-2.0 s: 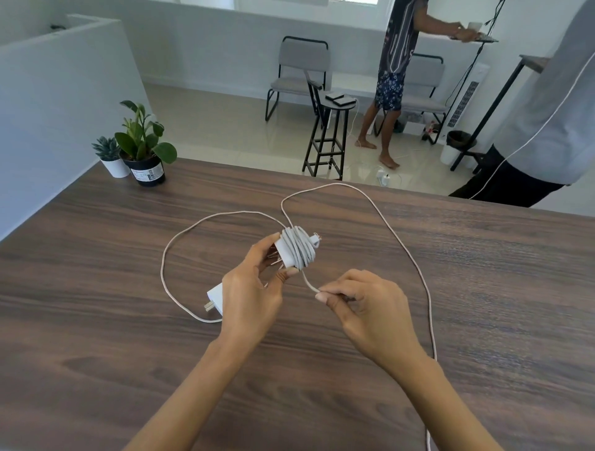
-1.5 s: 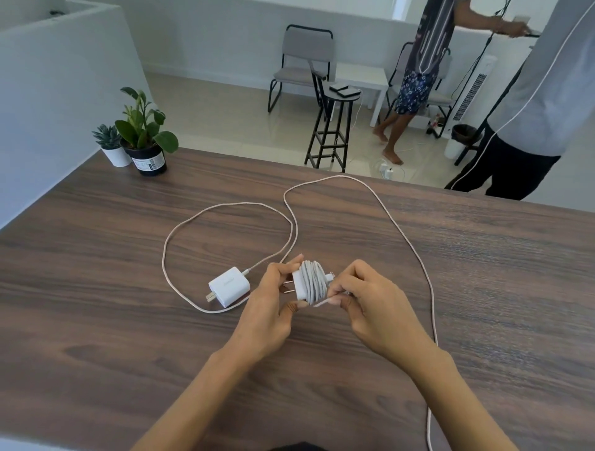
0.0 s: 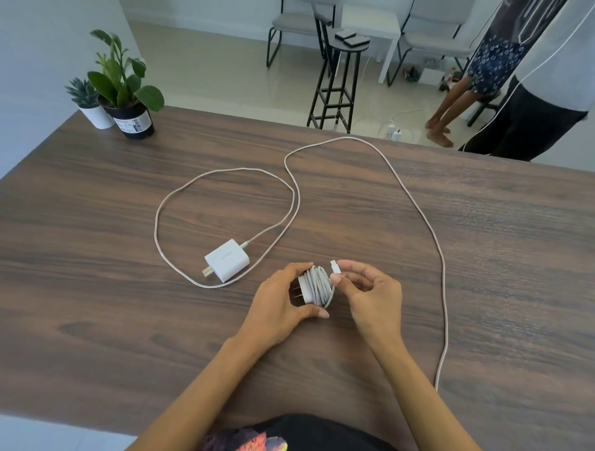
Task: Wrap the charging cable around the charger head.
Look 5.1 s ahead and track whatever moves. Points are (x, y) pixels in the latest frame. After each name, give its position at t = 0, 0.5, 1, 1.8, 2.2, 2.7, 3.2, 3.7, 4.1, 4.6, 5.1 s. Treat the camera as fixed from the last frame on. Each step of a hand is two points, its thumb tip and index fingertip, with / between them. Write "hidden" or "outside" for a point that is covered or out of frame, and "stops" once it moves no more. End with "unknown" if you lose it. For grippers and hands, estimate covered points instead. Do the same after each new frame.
small white charger with cable: (315, 285) (320, 288) (330, 290) stops
left hand: (330, 315)/(313, 263) (326, 305)/(316, 256) (333, 308)/(332, 262) (340, 314)/(329, 265) (336, 321)/(327, 270) (335, 321)/(327, 269) (335, 322)/(329, 269) (335, 321)/(329, 267) (332, 320)/(326, 267) (330, 321)/(316, 273) (329, 314)/(320, 267)
right hand: (333, 277)/(337, 263) (338, 277)/(339, 263) (337, 279)/(339, 266) (335, 280)/(342, 263) (348, 288)/(349, 280) (347, 289)/(341, 282) (348, 287)/(341, 282) (344, 282)/(342, 284) (340, 283)/(339, 280) (343, 282)/(344, 282) (343, 283)/(344, 285)

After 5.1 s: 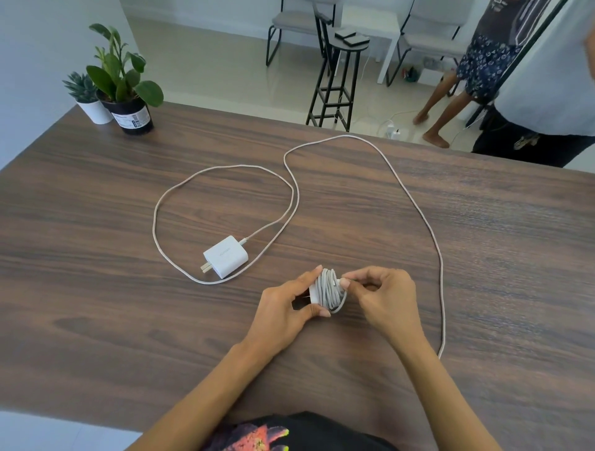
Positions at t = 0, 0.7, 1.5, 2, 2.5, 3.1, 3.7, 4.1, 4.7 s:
right hand: (341, 281)/(342, 282) (345, 282)/(339, 276) (346, 283)/(337, 275) (341, 283)/(340, 289) (344, 280)/(334, 277) (342, 285)/(335, 270) (344, 282)/(338, 279) stops

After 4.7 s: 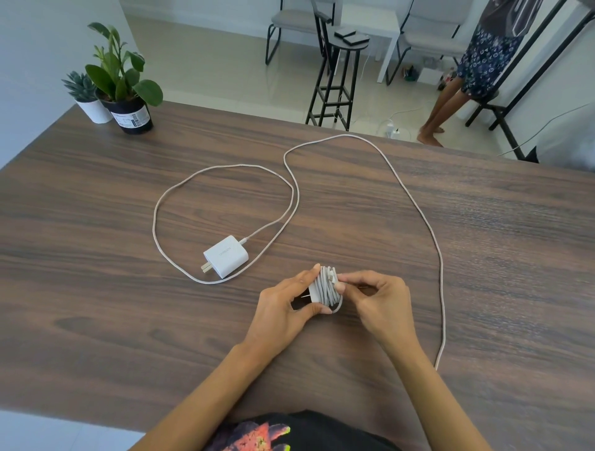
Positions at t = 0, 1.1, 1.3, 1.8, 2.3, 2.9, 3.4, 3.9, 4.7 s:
left hand: (328, 308)/(316, 262) (330, 314)/(318, 267) (330, 313)/(318, 264) (333, 315)/(320, 268) (325, 291)/(321, 268) (322, 286)/(323, 274) (325, 285)/(329, 279) (313, 279)/(315, 277) (320, 281)/(317, 278)
right hand: (337, 284)/(334, 277) (346, 284)/(340, 269) (338, 292)/(332, 273) (336, 290)/(333, 282) (324, 290)/(331, 270) (315, 321)/(325, 262) (308, 312)/(317, 270) (312, 312)/(319, 272) (305, 311)/(316, 267)

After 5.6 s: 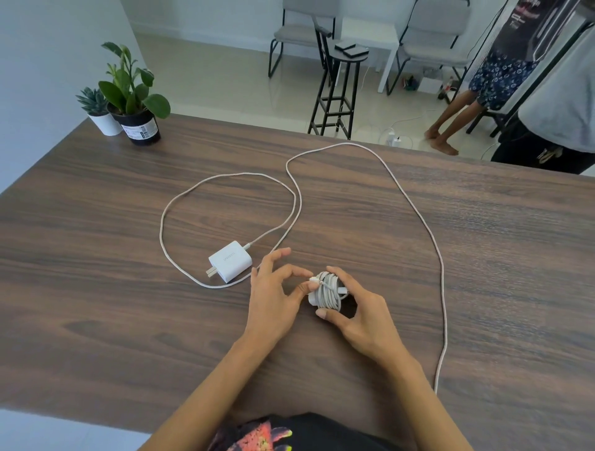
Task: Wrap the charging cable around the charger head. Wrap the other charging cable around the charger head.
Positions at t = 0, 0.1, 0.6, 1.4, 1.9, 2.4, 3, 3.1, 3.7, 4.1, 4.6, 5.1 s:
small white charger with cable: (326, 291) (328, 291) (331, 289) (377, 216) stops
larger white charger with long cable: (231, 261) (231, 261) (231, 261) (231, 261) (231, 261) (231, 261) (233, 262) (231, 263) (247, 264) (256, 249) (258, 250) (268, 246)
left hand: (317, 280)/(315, 273) (317, 285)/(317, 268) (318, 307)/(321, 270) (361, 226)/(364, 205) (363, 227)/(363, 202) (323, 259)/(322, 239) (240, 274)/(232, 247) (236, 277)/(230, 246) (248, 279)/(244, 250) (251, 261)/(249, 230) (255, 269)/(249, 233) (261, 274)/(254, 225)
right hand: (317, 313)/(325, 267) (319, 312)/(327, 266) (343, 308)/(347, 265) (387, 229)/(388, 202) (387, 231)/(398, 200) (355, 267)/(371, 236) (262, 251)/(257, 231) (261, 250)/(255, 242) (285, 241)/(276, 240) (312, 231)/(306, 222) (316, 231)/(310, 225) (327, 222)/(323, 215)

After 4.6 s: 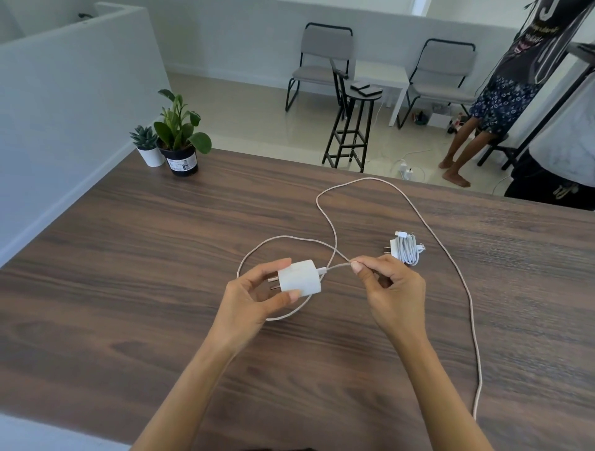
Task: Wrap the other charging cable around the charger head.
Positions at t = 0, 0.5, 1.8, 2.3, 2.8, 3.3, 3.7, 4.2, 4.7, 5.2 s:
larger white charger with long cable: (299, 280) (311, 277) (295, 208) (320, 251) (325, 258) (304, 222) (322, 267) (325, 255) (300, 202) (294, 223)
left hand: (297, 298)/(291, 264) (304, 303)/(299, 257) (297, 232)/(277, 193) (309, 275)/(314, 232) (315, 285)/(314, 236) (300, 246)/(291, 204) (304, 284)/(318, 245) (312, 277)/(319, 232) (297, 226)/(285, 183) (276, 245)/(282, 207)
right hand: (353, 264)/(349, 258) (365, 256)/(365, 250) (318, 277)/(306, 266) (350, 236)/(338, 237) (340, 239)/(332, 232) (335, 277)/(323, 280) (355, 252)/(354, 260) (353, 220)/(347, 232) (317, 266)/(311, 268) (343, 279)/(345, 291)

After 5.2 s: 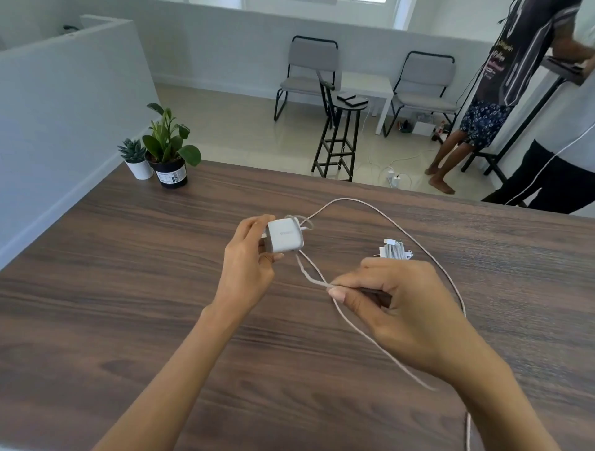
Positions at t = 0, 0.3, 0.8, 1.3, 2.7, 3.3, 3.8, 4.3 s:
larger white charger with long cable: (284, 234) (306, 262) (327, 288) (293, 232) (293, 221) (314, 267) (342, 277) (302, 235)
left hand: (267, 257)/(273, 218) (283, 281)/(299, 246) (309, 309)/(324, 267) (291, 254)/(276, 216) (294, 240)/(276, 209) (292, 286)/(309, 249) (333, 302)/(334, 252) (296, 258)/(290, 216)
right hand: (333, 289)/(337, 302) (338, 251)/(331, 255) (357, 205)/(352, 201) (318, 295)/(313, 287) (326, 290)/(318, 280) (363, 261)/(360, 266) (352, 240)/(347, 242) (330, 313)/(329, 317)

